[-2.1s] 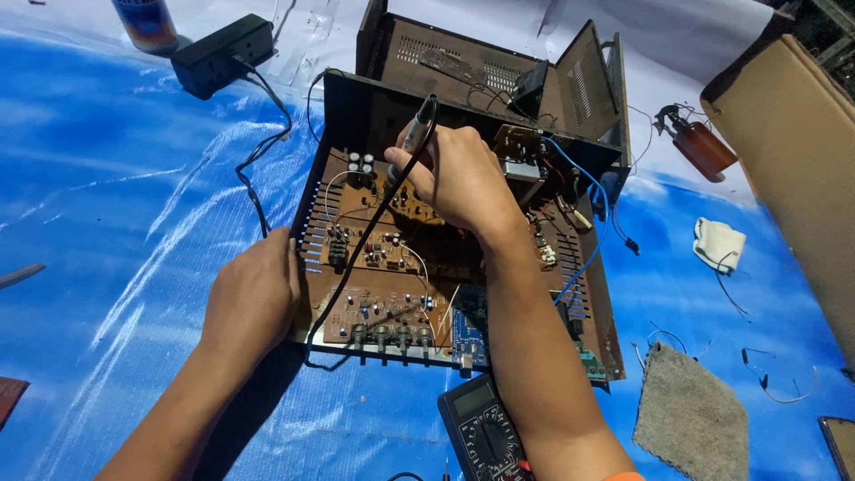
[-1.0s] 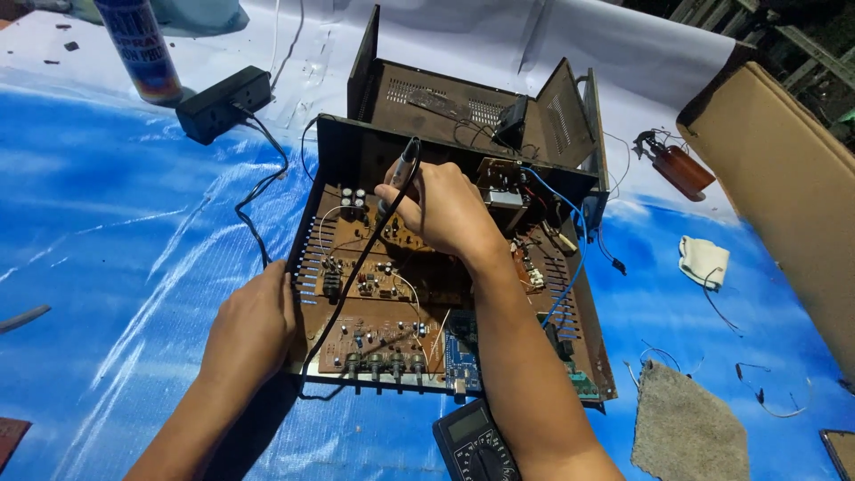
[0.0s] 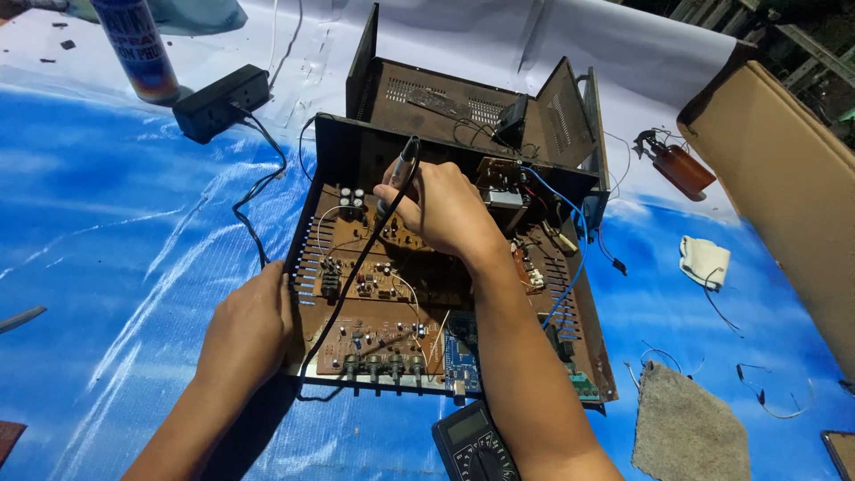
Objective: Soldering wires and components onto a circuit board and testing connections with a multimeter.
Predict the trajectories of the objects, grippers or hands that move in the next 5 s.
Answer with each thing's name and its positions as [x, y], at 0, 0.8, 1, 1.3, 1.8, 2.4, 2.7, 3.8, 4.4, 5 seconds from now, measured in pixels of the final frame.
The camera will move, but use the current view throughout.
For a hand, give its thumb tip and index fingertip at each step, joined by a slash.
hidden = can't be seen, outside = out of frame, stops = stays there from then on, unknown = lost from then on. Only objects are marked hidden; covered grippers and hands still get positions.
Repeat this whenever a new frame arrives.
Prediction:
gray corded soldering iron: [391, 187] [391, 188] [391, 187] [392, 187] [392, 187] [392, 187] [392, 187] [377, 199] stops
right hand: [383, 191]/[387, 193] [382, 192]/[385, 193] [381, 192]/[385, 193] [383, 192]/[384, 193] [383, 193]/[386, 194] [381, 191]/[385, 192] [380, 193]/[385, 194] [363, 209]/[376, 218] [364, 215]/[377, 227] [357, 216]/[366, 221]

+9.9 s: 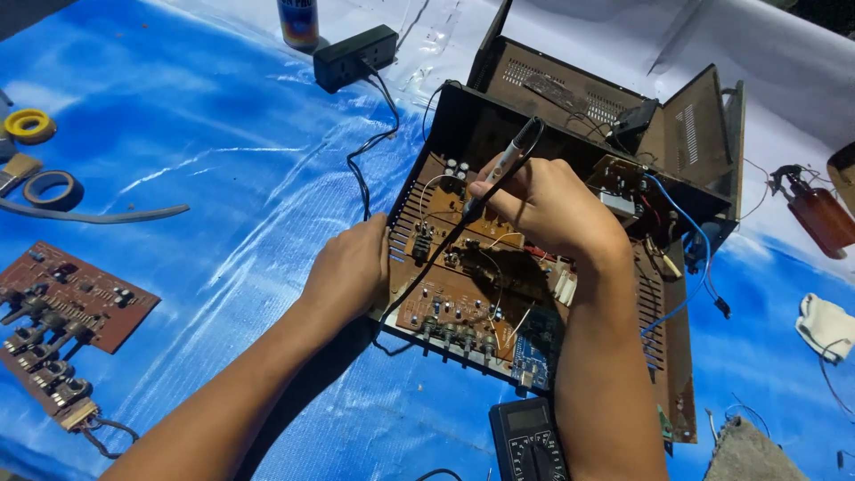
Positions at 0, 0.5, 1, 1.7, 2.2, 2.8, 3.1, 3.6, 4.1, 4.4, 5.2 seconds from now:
gray corded soldering iron: [492, 178] [490, 177] [487, 177] [490, 177] [490, 179] [490, 179] [489, 178] [555, 189] [566, 200] [570, 204] [576, 211]
right hand: [474, 189]/[474, 192] [473, 190]/[476, 194] [475, 189]/[475, 193] [476, 189]/[477, 194] [475, 189]/[476, 193] [473, 190]/[474, 193] [473, 190]/[475, 193] [540, 196]/[543, 201] [557, 207]/[558, 211] [562, 207]/[557, 211] [571, 217]/[567, 226]

